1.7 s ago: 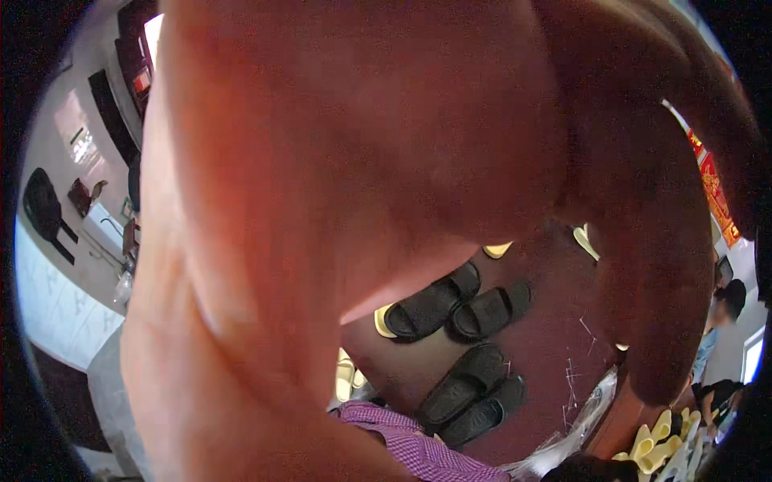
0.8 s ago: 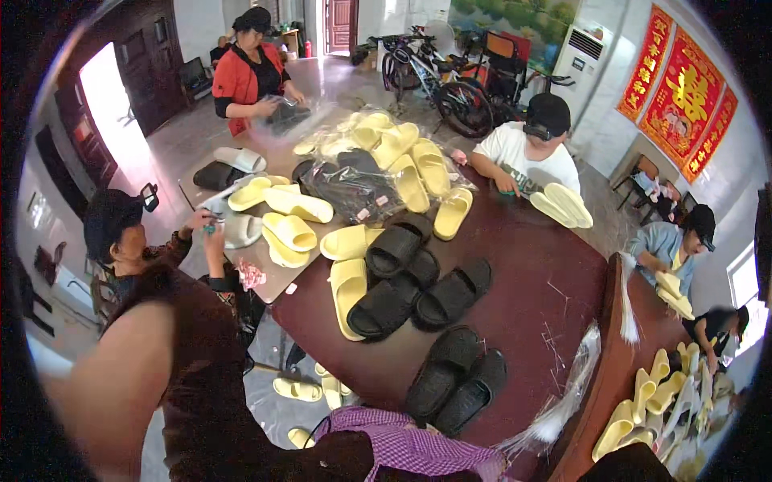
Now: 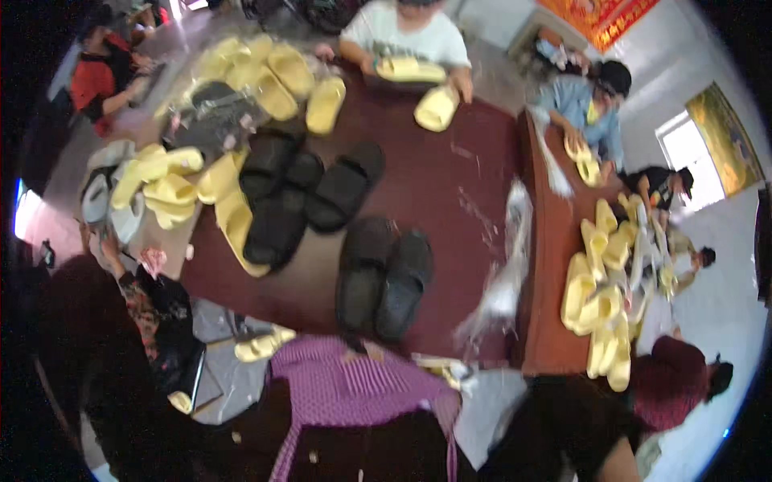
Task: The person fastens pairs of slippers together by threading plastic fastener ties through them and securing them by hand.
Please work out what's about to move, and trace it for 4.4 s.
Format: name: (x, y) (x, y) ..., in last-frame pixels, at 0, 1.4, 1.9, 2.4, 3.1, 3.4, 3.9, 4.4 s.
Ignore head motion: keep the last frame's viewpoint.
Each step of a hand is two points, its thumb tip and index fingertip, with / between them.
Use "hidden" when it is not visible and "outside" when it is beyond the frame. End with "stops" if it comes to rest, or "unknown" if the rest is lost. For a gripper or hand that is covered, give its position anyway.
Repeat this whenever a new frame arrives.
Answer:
tied pair of black slippers: (384, 280) (415, 285) (609, 263) (604, 283) stops
black slipper: (275, 229) (275, 229) (275, 229) (275, 229) (264, 273) (259, 241) (301, 256) (333, 278)
right hand: (566, 294)/(558, 291) (428, 288)/(433, 294) (622, 276)/(625, 280) (420, 316)/(415, 313) (370, 317)/(365, 314) (370, 320)/(365, 317) (376, 320)/(372, 317) (385, 287)/(379, 281)

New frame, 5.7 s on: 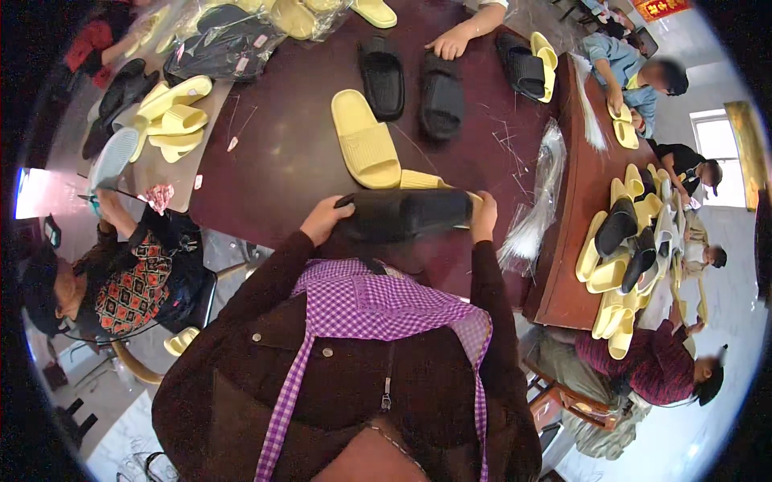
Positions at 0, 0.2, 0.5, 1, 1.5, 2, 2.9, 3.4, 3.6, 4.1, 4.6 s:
black slipper: (404, 213) (392, 201) (398, 195) (412, 184) (448, 201) (476, 223) (410, 187) (481, 172) (477, 174) (413, 163) (413, 163)
black slipper: (381, 81) (381, 81) (381, 81) (381, 81) (381, 81) (393, 80) (344, 103) (389, 163) (407, 163) (387, 173) (363, 165)
yellow slipper: (365, 139) (365, 139) (365, 139) (365, 139) (384, 154) (477, 174) stops
yellow slipper: (428, 187) (444, 207) (475, 198) (522, 183) stops
left hand: (353, 203)/(359, 200) (339, 200)/(347, 195) (329, 180)/(339, 174) (357, 152)/(358, 146) (411, 132)/(406, 131) (395, 69)/(376, 60) (318, 91)/(318, 93) (374, 156)/(368, 154) (388, 170)/(381, 160) (381, 191)/(382, 175) (340, 176)/(331, 153)
right hand: (474, 196)/(481, 189) (481, 196)/(488, 190) (467, 194)/(474, 181) (450, 202)/(443, 189) (482, 218)/(479, 207) (510, 239)/(510, 228) (422, 197)/(419, 192) (498, 209)/(493, 195) (495, 220)/(490, 207) (402, 221)/(385, 218) (482, 286)/(482, 284)

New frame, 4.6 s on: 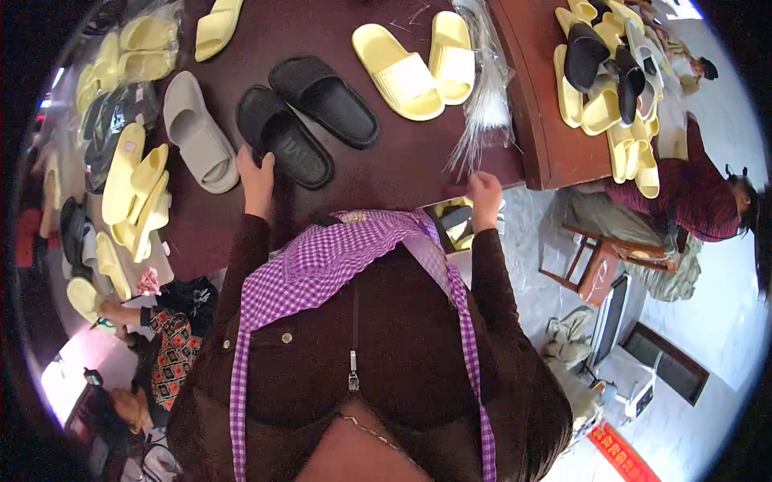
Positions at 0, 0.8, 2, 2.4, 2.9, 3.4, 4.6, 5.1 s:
thin clear plastic tie: hidden (474, 167) (377, 150) (379, 169) (335, 137) (347, 147) (333, 109) (322, 115)
left hand: (268, 155)/(248, 141) (275, 167)/(266, 156) (334, 151)/(341, 146) (335, 174)/(340, 173) (329, 162)/(337, 163) (306, 175)/(304, 173) (301, 138)/(299, 131) (299, 136)/(297, 125)
right hand: (468, 177)/(468, 175) (481, 168)/(486, 171) (406, 165)/(399, 171) (423, 135)/(413, 139) (348, 153)/(353, 159) (372, 110)/(376, 119) (312, 54)/(317, 52) (279, 75)/(279, 73)

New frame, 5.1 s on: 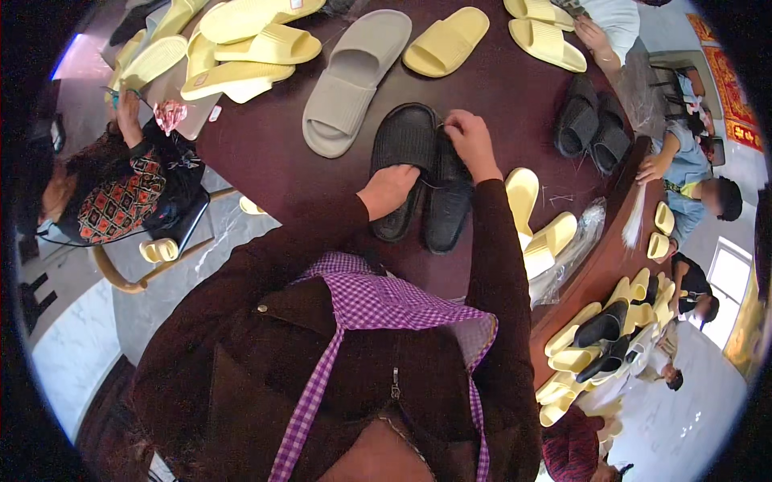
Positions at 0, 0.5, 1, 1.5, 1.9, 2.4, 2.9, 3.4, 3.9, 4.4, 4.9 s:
black slipper: (449, 193) (441, 207) (423, 250) (422, 290) (419, 299) (419, 301) (431, 292) (432, 222) (482, 212) (637, 333) (631, 296)
black slipper: (403, 160) (403, 160) (383, 193) (377, 244) (374, 253) (373, 257) (385, 243) (387, 176) (419, 196) (610, 309) (602, 288)
yellow slipper: (521, 200) (521, 200) (521, 200) (521, 200) (521, 200) (521, 200) (521, 200) (521, 200) (521, 200) (521, 200) (506, 221)
thin clear plastic tie: (434, 184) (469, 134) (451, 178) (456, 214) (446, 234) (442, 241) (440, 224) (451, 171) hidden hidden hidden
left hand: (407, 183)/(415, 174) (406, 195)/(418, 182) (442, 187)/(443, 179) (440, 227)/(445, 230) (433, 245)/(432, 256) (432, 257)/(429, 265) (435, 238)/(433, 244) (381, 165)/(381, 145) (370, 184)/(374, 175) (367, 193)/(371, 188) (363, 192)/(365, 190)
right hand: (452, 125)/(453, 123) (462, 146)/(464, 144) (462, 188)/(461, 184) (463, 241)/(465, 232) (453, 258)/(456, 252) (451, 267)/(451, 262) (453, 249)/(454, 245) (418, 224)/(429, 222) (453, 213)/(464, 218) (627, 333)/(627, 339) (507, 239)/(530, 217)

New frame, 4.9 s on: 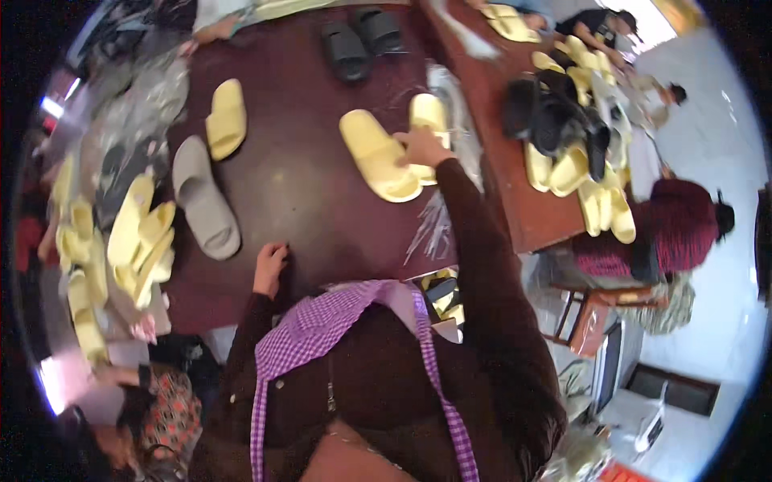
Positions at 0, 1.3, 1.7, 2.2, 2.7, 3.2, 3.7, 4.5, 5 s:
yellow slipper: (379, 155) (533, 151) (554, 142) (532, 142) (537, 150) stops
yellow slipper: (428, 133) (563, 142) (586, 130) (568, 138) (569, 151) stops
yellow ribbed slipper: hidden (213, 254) (213, 254) (213, 239) (291, 238) (292, 209) (254, 223) (281, 209) (281, 209)
yellow ribbed slipper: hidden (261, 215) (261, 215) (278, 221) (346, 187) (361, 205) (390, 223) (351, 200) (351, 200)
left hand: (282, 251)/(284, 249) (283, 244)/(284, 241) (249, 243)/(255, 240) (245, 241)/(251, 235) (306, 206)/(300, 186) (277, 222)/(285, 220) (212, 208)/(221, 209) (264, 243)/(263, 236) (299, 241)/(299, 235)
right hand: (397, 164)/(392, 133) (547, 161)/(558, 153) (567, 154)/(575, 145) (534, 152)/(540, 137) (363, 174)/(363, 159) (384, 206)/(380, 204) (423, 192)/(422, 190) (426, 229)/(429, 231) (426, 239)/(426, 248)

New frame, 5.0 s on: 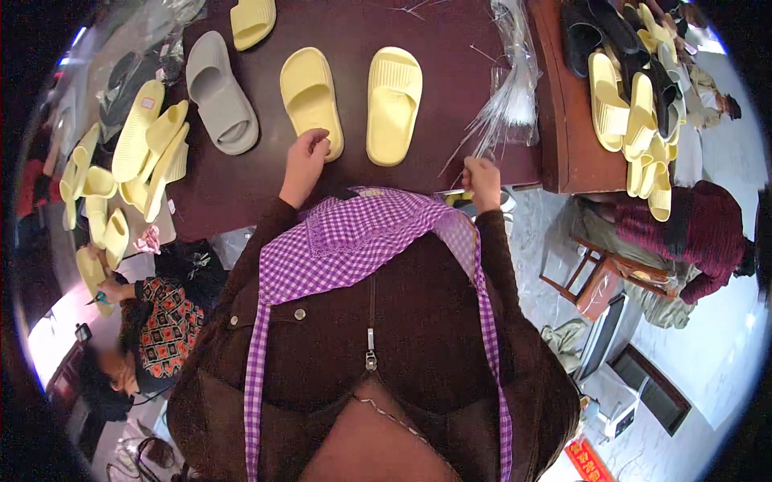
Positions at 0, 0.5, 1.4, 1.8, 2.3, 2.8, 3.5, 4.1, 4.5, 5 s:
thin clear plastic tie: hidden hidden (469, 133) (440, 140) (343, 116) (398, 113) (399, 109) (363, 115) (369, 106) (374, 79)
bundle of clear plastic ties: (516, 84) (516, 84) (516, 77) (515, 78) (521, 78) (515, 65) stops
left hand: (325, 139)/(325, 132) (456, 149)/(468, 141) (457, 135)/(462, 137) (429, 150)/(428, 155) (313, 108)/(326, 108) (385, 132)/(384, 140) (337, 134)/(332, 129) (341, 143)/(335, 145) (344, 122)/(339, 124) (331, 111)/(331, 103)
right hand: (468, 160)/(467, 168) (470, 171)/(468, 179) (479, 93)/(471, 100) (497, 98)/(497, 102) (527, 115)/(530, 108) (406, 99)/(399, 100) (455, 91)/(449, 98) (395, 102)/(397, 111) (425, 81)/(426, 82) (412, 55)/(417, 55)

